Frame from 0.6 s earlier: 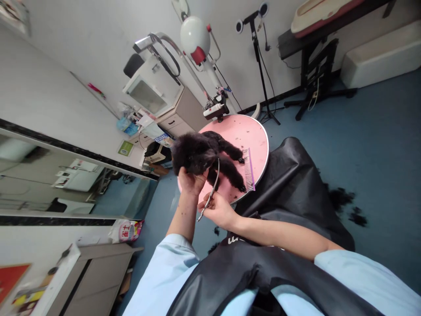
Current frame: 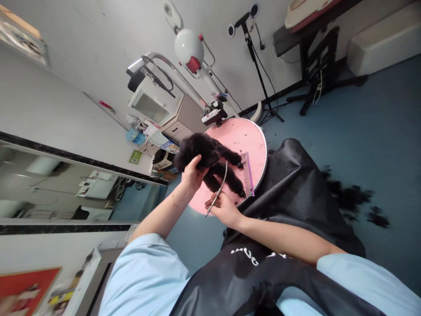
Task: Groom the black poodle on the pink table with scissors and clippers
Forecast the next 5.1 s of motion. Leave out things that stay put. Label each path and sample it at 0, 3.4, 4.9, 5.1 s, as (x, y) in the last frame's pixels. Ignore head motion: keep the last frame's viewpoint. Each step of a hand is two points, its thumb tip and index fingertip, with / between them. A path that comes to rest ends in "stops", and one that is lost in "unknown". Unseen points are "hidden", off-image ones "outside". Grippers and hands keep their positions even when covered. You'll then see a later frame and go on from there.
curved silver grooming scissors: (219, 191) (203, 191) (177, 187) (178, 187)
right hand: (208, 210)/(213, 200) (192, 213)/(199, 201) (173, 198)/(189, 197) (175, 198)/(190, 196)

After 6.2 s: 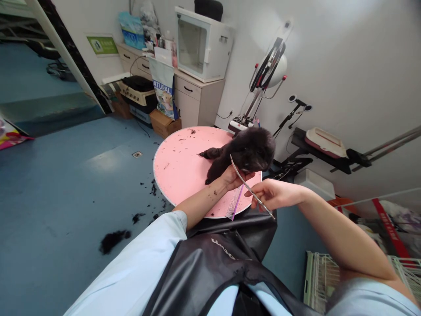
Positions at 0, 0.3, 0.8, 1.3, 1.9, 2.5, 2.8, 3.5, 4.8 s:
black poodle: (243, 153) (246, 152) (235, 148) (239, 142) (238, 143) (242, 140) (244, 139) (245, 140) (238, 141)
curved silver grooming scissors: (251, 190) (250, 192) (235, 207) (243, 221) (251, 198) (266, 169) (268, 154) (266, 153) (253, 193)
purple metal comb: (236, 203) (236, 203) (238, 197) (244, 202) (239, 198) (239, 198) (239, 198) (239, 198) (251, 159)
left hand: (246, 162)/(248, 163) (250, 162)/(250, 163) (226, 157)/(223, 162) (240, 151)/(239, 154) (243, 152)/(240, 158) (246, 151)/(244, 157) (249, 151)/(246, 157) (249, 152)/(248, 157) (250, 154)/(250, 160)
right hand: (261, 213)/(244, 202) (260, 213)/(246, 204) (234, 209)/(239, 213) (239, 213)/(238, 211) (245, 199)/(243, 203) (260, 178)/(260, 170) (277, 167)/(274, 163) (276, 167)/(272, 164) (245, 181)/(245, 187)

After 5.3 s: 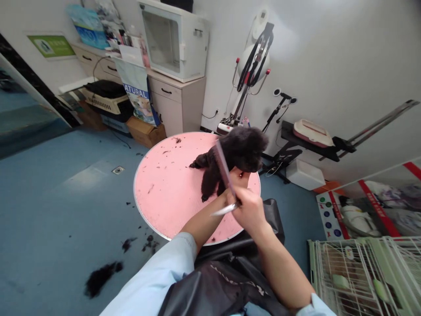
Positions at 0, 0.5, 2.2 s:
curved silver grooming scissors: (228, 209) (227, 201) (250, 210)
purple metal comb: (225, 171) (220, 181) (230, 209)
right hand: (235, 193)/(230, 191) (238, 206)/(236, 208) (232, 216)/(237, 221)

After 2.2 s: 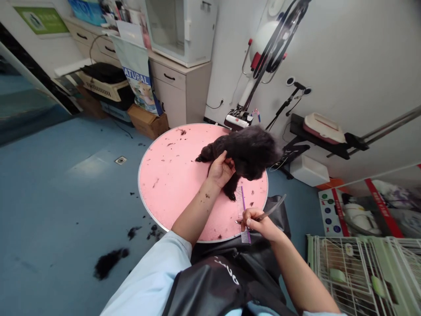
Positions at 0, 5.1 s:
black poodle: (243, 154) (232, 162)
curved silver grooming scissors: (264, 215) (248, 207)
purple metal comb: (243, 213) (256, 219)
left hand: (226, 152)/(230, 155) (215, 163)/(226, 166)
right hand: (245, 221)/(249, 225) (243, 223)/(235, 209)

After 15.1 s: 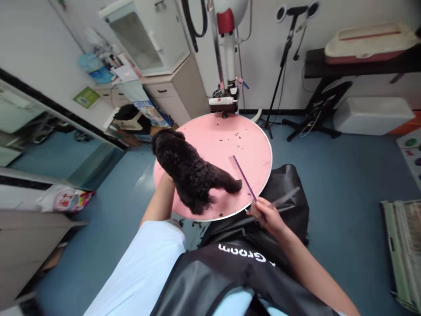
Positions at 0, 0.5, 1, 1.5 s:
black poodle: hidden (189, 164) (166, 174) (162, 168)
curved silver grooming scissors: (276, 203) (268, 180) (236, 178) (196, 202)
purple metal comb: (243, 179) (227, 166) (241, 169) (238, 173)
right hand: (253, 203)/(255, 210) (250, 182)/(253, 188) (234, 191)/(237, 194) (211, 212)/(207, 209)

